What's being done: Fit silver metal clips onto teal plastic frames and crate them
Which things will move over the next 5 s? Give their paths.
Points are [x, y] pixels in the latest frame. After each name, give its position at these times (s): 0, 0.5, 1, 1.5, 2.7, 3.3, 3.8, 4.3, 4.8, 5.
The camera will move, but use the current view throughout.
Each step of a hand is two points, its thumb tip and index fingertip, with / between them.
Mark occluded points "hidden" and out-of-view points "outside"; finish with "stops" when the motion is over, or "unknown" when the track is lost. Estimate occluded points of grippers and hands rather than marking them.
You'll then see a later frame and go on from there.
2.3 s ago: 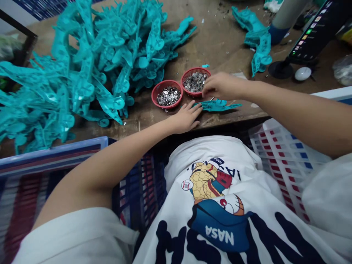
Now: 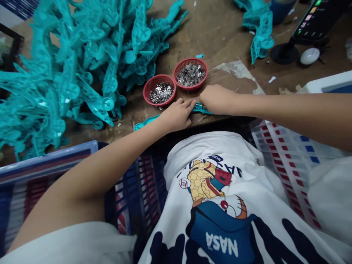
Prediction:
teal plastic frame: [190, 109] [190, 109] [192, 109] [192, 109] [256, 18] [254, 11] stops
teal plastic frame: hidden hidden hidden hidden hidden hidden [67, 32] [193, 107] [193, 117] [190, 114]
thin metal tool: [200, 89] [202, 84] [199, 88] [196, 98] [211, 91] stops
left hand: [187, 120]/[195, 101] [189, 119]/[197, 105] [188, 119]/[197, 104] [190, 119]/[197, 105] [185, 106]/[190, 102] [120, 58]/[100, 29] [87, 12]/[80, 10] [177, 124]/[211, 109] [180, 119]/[197, 112] [180, 115]/[193, 112]

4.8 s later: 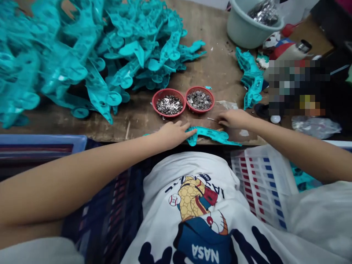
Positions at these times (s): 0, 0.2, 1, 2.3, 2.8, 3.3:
teal plastic frame: [192, 135] [190, 131] [188, 128] stops
left hand: [180, 133]/[195, 131] [182, 130]/[192, 130] [169, 111]/[171, 111] [170, 106]/[170, 109] unknown
right hand: [218, 122]/[218, 123] [211, 104]/[209, 104] [207, 103]/[204, 103] [208, 117]/[209, 114] [208, 120]/[211, 119] [202, 124]/[206, 122]

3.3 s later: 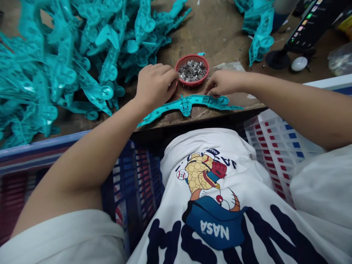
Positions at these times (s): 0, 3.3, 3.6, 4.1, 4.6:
teal plastic frame: [186, 105] [194, 109] [193, 107] [193, 107] [186, 105]
thin metal tool: [212, 80] [212, 80] [212, 80] [214, 77] [203, 91]
left hand: [177, 79]/[180, 81] [192, 114]/[201, 108] [190, 115]/[199, 110] [189, 114]/[201, 105] [183, 107]/[188, 97]

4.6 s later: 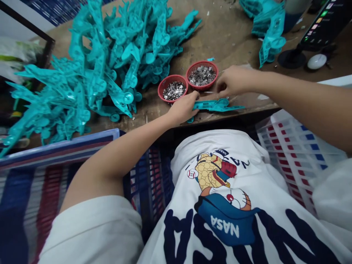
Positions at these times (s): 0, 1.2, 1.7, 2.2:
teal plastic frame: [196, 107] [197, 107] [198, 107] [203, 105]
thin metal tool: [212, 93] [209, 89] [205, 91] hidden
left hand: [193, 110]/[198, 100] [194, 110]/[201, 106] [194, 110]/[202, 105] [198, 110]/[204, 107]
right hand: [218, 94]/[219, 93] [202, 89]/[201, 87] [207, 92]/[204, 93] [208, 110]/[198, 102]

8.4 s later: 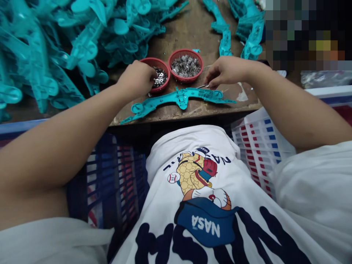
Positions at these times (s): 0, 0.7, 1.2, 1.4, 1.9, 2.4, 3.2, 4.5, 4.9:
thin metal tool: [205, 87] [205, 87] [205, 87] [205, 87] [205, 87] [205, 87] [205, 87] [200, 84] [191, 90]
right hand: [209, 87]/[205, 86] [209, 89]/[202, 89] [199, 93]/[203, 89] [198, 94]/[202, 90] [201, 94]/[201, 90] [185, 83]/[182, 78] [197, 86]/[197, 86] [210, 86]/[205, 87] [201, 94]/[196, 94]

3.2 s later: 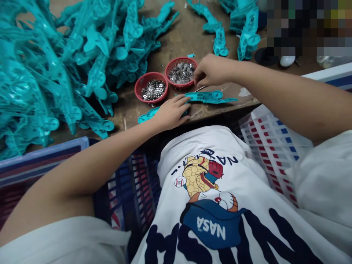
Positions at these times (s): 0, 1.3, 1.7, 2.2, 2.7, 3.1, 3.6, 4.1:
teal plastic frame: [186, 100] [185, 105] [183, 103] [184, 103] [183, 104] [183, 105] [182, 107] [174, 91]
thin metal tool: [200, 89] [198, 87] [189, 95] [189, 95] [189, 95] [189, 80] [192, 77] hidden
left hand: [187, 113]/[190, 104] [185, 117]/[190, 102] [180, 116]/[184, 96] [177, 117]/[185, 98] [178, 116]/[186, 99] [178, 118]/[187, 99] [181, 119]/[186, 100] [174, 106]/[183, 88]
right hand: [195, 89]/[196, 89] [209, 86]/[205, 89] [200, 96]/[196, 98] [196, 98]/[195, 99] [200, 99]/[196, 101] [184, 89]/[184, 89] [196, 89]/[191, 84] unknown

